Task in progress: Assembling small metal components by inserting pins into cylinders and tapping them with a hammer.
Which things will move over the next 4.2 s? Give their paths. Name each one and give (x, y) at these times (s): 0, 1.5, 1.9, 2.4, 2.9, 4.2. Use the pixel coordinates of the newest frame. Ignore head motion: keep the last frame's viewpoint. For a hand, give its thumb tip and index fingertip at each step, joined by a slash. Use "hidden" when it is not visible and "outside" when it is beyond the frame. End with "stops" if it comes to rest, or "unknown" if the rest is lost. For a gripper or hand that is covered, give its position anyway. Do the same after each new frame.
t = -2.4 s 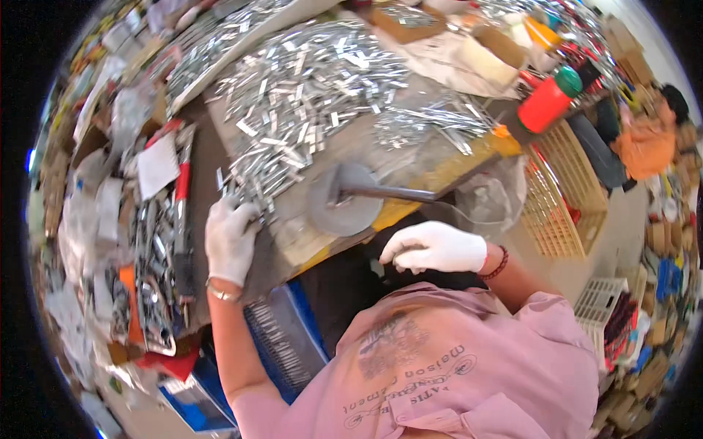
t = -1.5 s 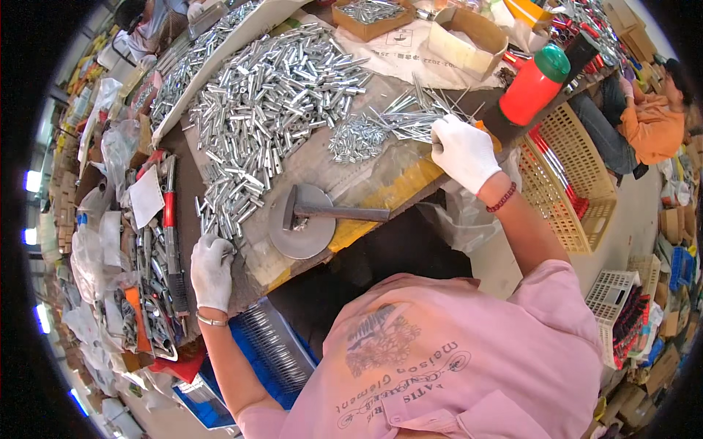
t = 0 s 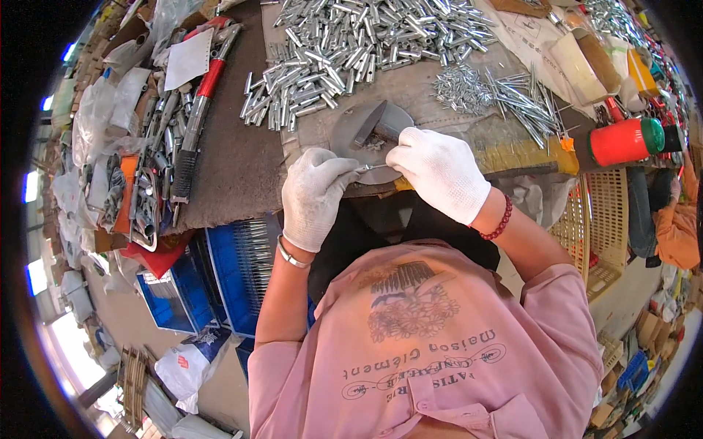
hammer with dark handle: (388, 132) (388, 132) (388, 132) (388, 132) (401, 155) (408, 139)
thin metal rod: (378, 167) (376, 165) (377, 165) (379, 165) (380, 164) (373, 210)
left hand: (354, 177)/(353, 168) (353, 179)/(355, 172) (354, 178)/(353, 171) (357, 177)/(355, 170) (358, 179)/(356, 170) (354, 198)/(333, 168)
right hand: (403, 163)/(398, 165) (382, 156)/(368, 149) (376, 159)/(350, 139) (383, 164)/(357, 134) (433, 183)/(394, 161) (385, 233)/(381, 218)

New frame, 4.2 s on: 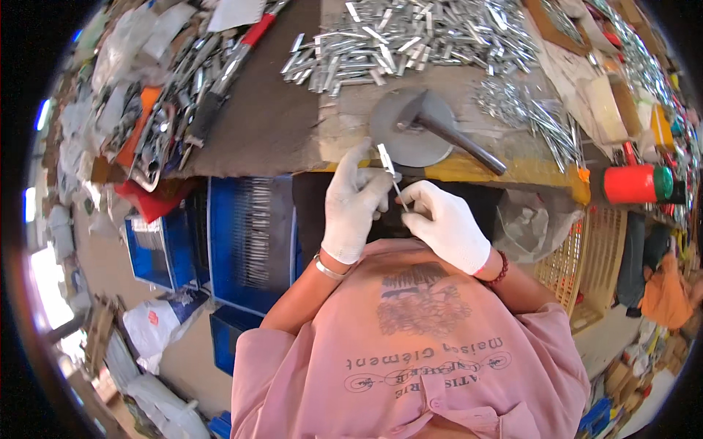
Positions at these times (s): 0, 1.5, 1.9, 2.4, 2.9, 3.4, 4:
left hand: (385, 178)/(368, 146) (195, 180)/(196, 178) (306, 47)/(301, 42) (321, 68)/(317, 66) (299, 94)/(298, 87) (327, 150)/(329, 143) (390, 157)/(390, 148)
right hand: (406, 220)/(405, 205) (451, 173)/(441, 156) (433, 168)/(425, 157) (425, 166)/(419, 157) (424, 168)/(417, 159) (424, 184)/(422, 170) (536, 120)/(534, 118)

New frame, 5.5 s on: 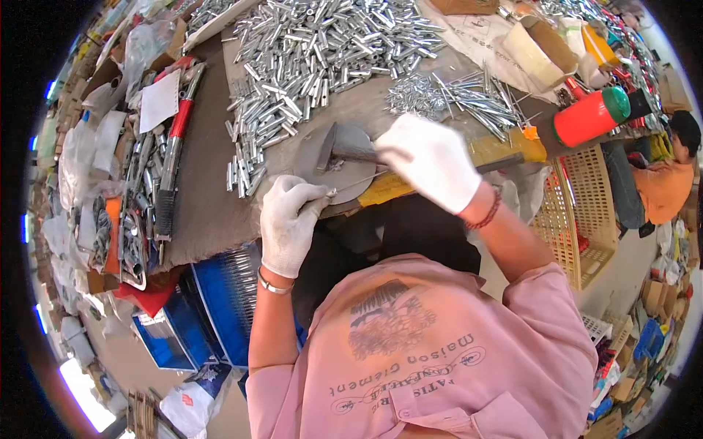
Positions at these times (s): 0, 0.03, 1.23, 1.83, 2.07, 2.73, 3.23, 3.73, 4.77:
thin metal rod: (361, 180) (361, 180) hidden (355, 183) (363, 179) (362, 177) (359, 179) (357, 213) hidden
left hand: (325, 199)/(324, 193) (325, 200)/(324, 194) (329, 200)/(326, 194) (329, 198)/(326, 194) (328, 201)/(324, 196) (327, 202)/(324, 195) (328, 203)/(325, 195) (326, 214)/(316, 188) (239, 260)/(235, 261)
right hand: (384, 161)/(379, 156) (401, 143)/(397, 138) (347, 177)/(318, 160) (374, 170)/(349, 144) (397, 165)/(378, 137) (394, 172)/(368, 146) (382, 171)/(368, 151) (375, 230)/(367, 222) (394, 186)/(368, 166)

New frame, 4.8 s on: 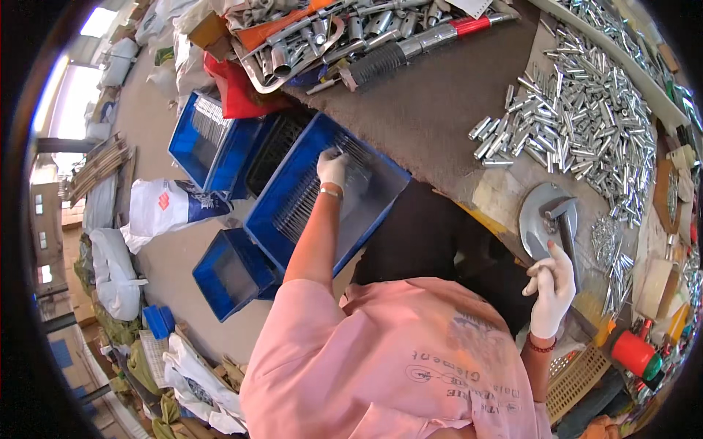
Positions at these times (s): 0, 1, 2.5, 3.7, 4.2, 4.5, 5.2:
thin metal rod: hidden hidden (531, 232) (544, 246) (545, 246) (545, 247) hidden
left hand: (346, 154)/(339, 150) (478, 158)/(490, 149) (516, 227)/(522, 219) (517, 230)/(526, 227) (516, 231)/(524, 226) (519, 232)/(525, 228) (513, 229)/(522, 226)
right hand: (544, 271)/(548, 242) (521, 267)/(523, 249) (538, 244)/(538, 242) (595, 252)/(597, 250) (593, 245)/(592, 241) (582, 242)/(581, 242) (536, 237)/(539, 235)

